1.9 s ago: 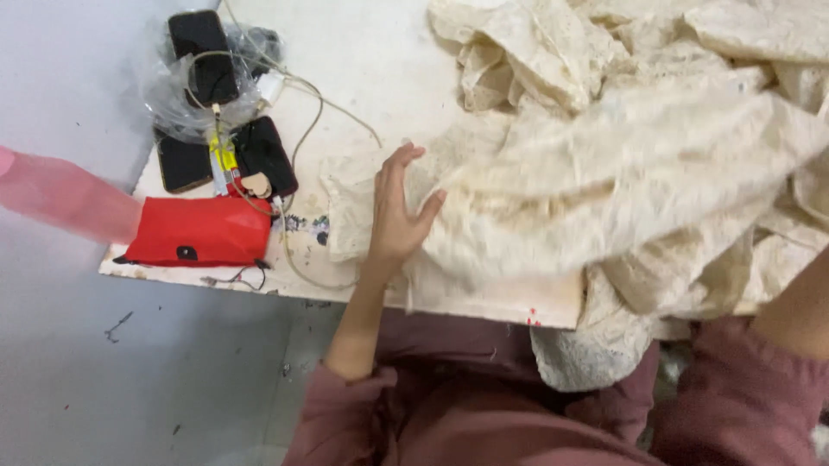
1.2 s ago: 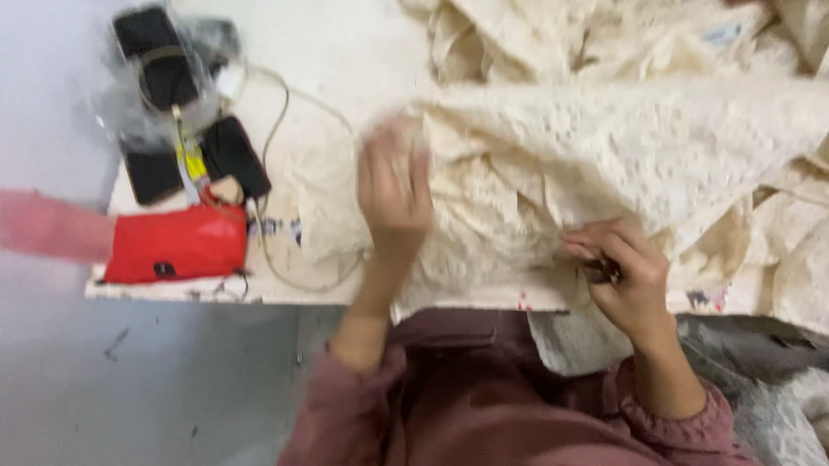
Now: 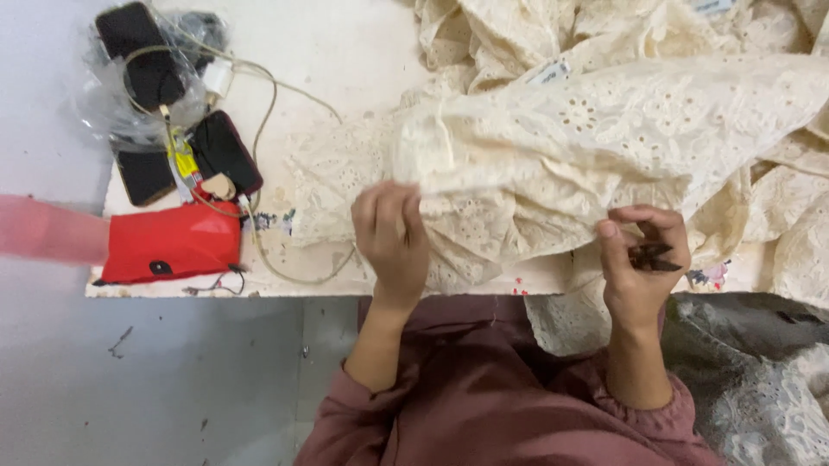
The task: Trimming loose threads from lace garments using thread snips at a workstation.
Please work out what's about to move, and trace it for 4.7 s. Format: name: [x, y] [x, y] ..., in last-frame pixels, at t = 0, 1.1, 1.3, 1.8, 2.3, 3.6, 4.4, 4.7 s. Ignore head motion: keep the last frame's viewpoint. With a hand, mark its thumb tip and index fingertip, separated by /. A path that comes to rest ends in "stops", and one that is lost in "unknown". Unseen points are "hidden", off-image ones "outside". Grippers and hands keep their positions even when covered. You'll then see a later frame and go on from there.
cream eyelet lace garment: [557, 162] [544, 180] [549, 180] [572, 182] [541, 190] [567, 207] [565, 200] [581, 203]
dark thread snips: [652, 258] [618, 267] [658, 236] [633, 176] [660, 122] [736, 193] [598, 190] outside
left hand: [414, 195]/[413, 191] [507, 241]/[509, 241] [523, 266]/[529, 228] [524, 216]/[566, 162] [590, 304]/[622, 239] [519, 230]/[516, 184] [510, 300]/[490, 283] [468, 246]/[465, 228]
right hand: [605, 221]/[627, 215] [566, 251]/[559, 255] [581, 234]/[600, 218] [627, 187]/[615, 169] [660, 140]/[665, 103] [709, 166]/[659, 163] [546, 232]/[547, 226] [748, 190]/[804, 99]

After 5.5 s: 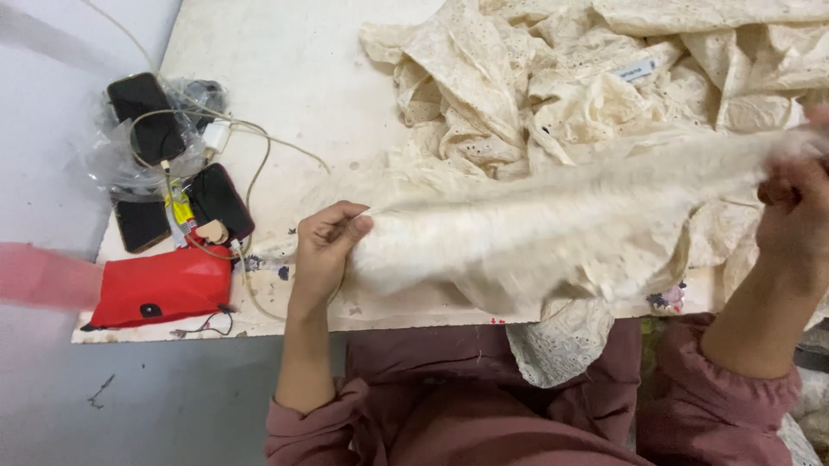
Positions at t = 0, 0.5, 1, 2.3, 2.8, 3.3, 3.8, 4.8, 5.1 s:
cream eyelet lace garment: [557, 227] [538, 254] [579, 190] [521, 176] [516, 191] [522, 192] stops
dark thread snips: [648, 208] [571, 206] hidden [720, 217] [736, 231] [574, 283] [624, 286] [612, 298] [739, 297]
left hand: [369, 218]/[375, 216] [478, 247]/[470, 230] [459, 240]/[456, 240] [394, 210]/[401, 217] [372, 231]/[382, 232] [523, 278]/[513, 268] [555, 295]/[549, 281] [567, 303]/[540, 280] [530, 268]/[521, 267]
right hand: [775, 153]/[797, 129] [533, 219]/[526, 197] [775, 50]/[770, 40] [686, 194]/[675, 184] [710, 191]/[701, 189] [538, 278]/[543, 265] [567, 270]/[571, 269] [592, 300]/[582, 282] [664, 283]/[667, 277]

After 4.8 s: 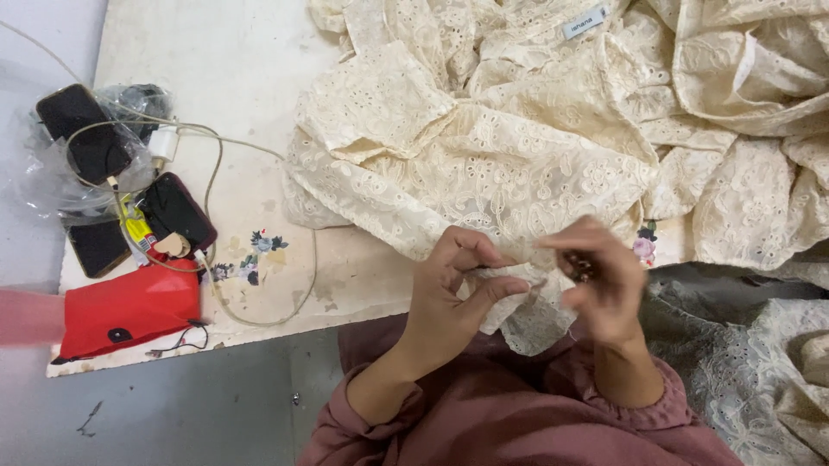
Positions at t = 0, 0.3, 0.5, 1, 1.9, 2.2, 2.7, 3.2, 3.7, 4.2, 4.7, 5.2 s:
cream eyelet lace garment: [479, 175] [477, 169] [480, 173] [523, 191] [495, 189] [482, 204] [470, 210] [466, 203] [449, 211] [453, 216] [483, 210] [477, 218]
dark thread snips: [579, 267] [707, 250] [592, 267] [811, 239] [649, 163] [563, 200] [588, 206] [594, 178] [507, 210] [540, 188] [660, 188] [683, 180]
left hand: [529, 281]/[500, 259] [491, 246]/[483, 246] [506, 259]/[508, 243] [349, 181]/[357, 181] [465, 173]/[462, 206] [457, 204]/[448, 248] [492, 248]/[483, 197] [479, 231]/[507, 211] [465, 237]/[483, 175] [469, 239]/[471, 167] [323, 200]/[333, 193] [252, 255]/[257, 254]
right hand: [559, 271]/[548, 253] [632, 244]/[634, 237] [556, 262]/[555, 247] [786, 205]/[791, 235] [577, 145]/[604, 94] [500, 205]/[506, 171] [536, 195]/[533, 203] [524, 176]/[525, 177] [502, 223]/[502, 199] [531, 219]/[521, 168] [651, 154]/[635, 158] [671, 135]/[671, 145]

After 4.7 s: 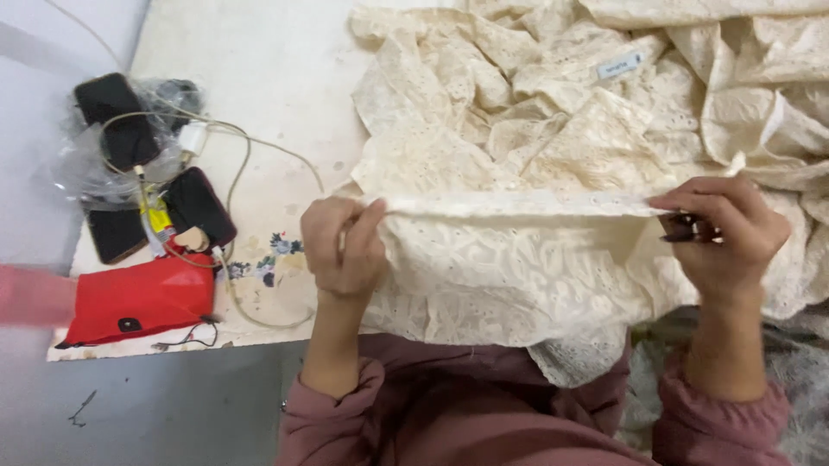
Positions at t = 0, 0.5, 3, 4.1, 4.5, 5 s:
cream eyelet lace garment: [518, 233] [511, 240] [571, 225] [545, 234] [556, 242] [538, 221]
dark thread snips: [689, 228] [710, 221] hidden hidden [525, 241] [691, 151]
left hand: [367, 208]/[378, 203] [288, 255]/[295, 254] [350, 204]/[354, 198] [364, 259]/[354, 240] [475, 282]/[450, 266] [357, 249]/[350, 249]
right hand: [682, 194]/[667, 196] [701, 179]/[700, 188] [799, 119]/[798, 115] [702, 131]/[708, 111] [520, 248]/[518, 203] [639, 130]/[646, 152]

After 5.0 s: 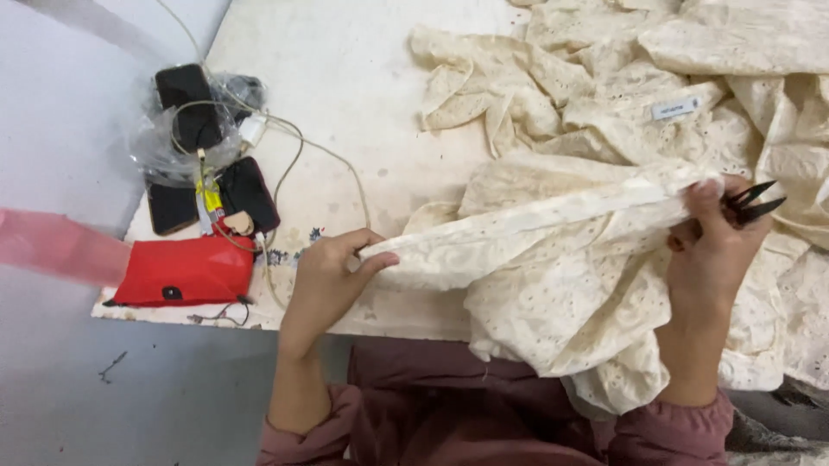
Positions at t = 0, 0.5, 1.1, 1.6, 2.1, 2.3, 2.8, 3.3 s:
cream eyelet lace garment: [583, 252] [585, 263] [585, 269] [669, 243] [583, 142] [581, 106] [567, 164] [544, 188]
dark thread snips: [751, 203] [585, 254] [685, 282] outside outside outside outside hidden
left hand: [399, 255]/[391, 254] [500, 259]/[501, 248] [516, 272]/[514, 258] [560, 286]/[543, 250] [477, 1]/outside [488, 176]/[484, 118] [454, 248]/[452, 260] [452, 248]/[460, 250]
right hand: [698, 176]/[702, 199] [541, 261]/[537, 243] [603, 283]/[617, 245] unknown

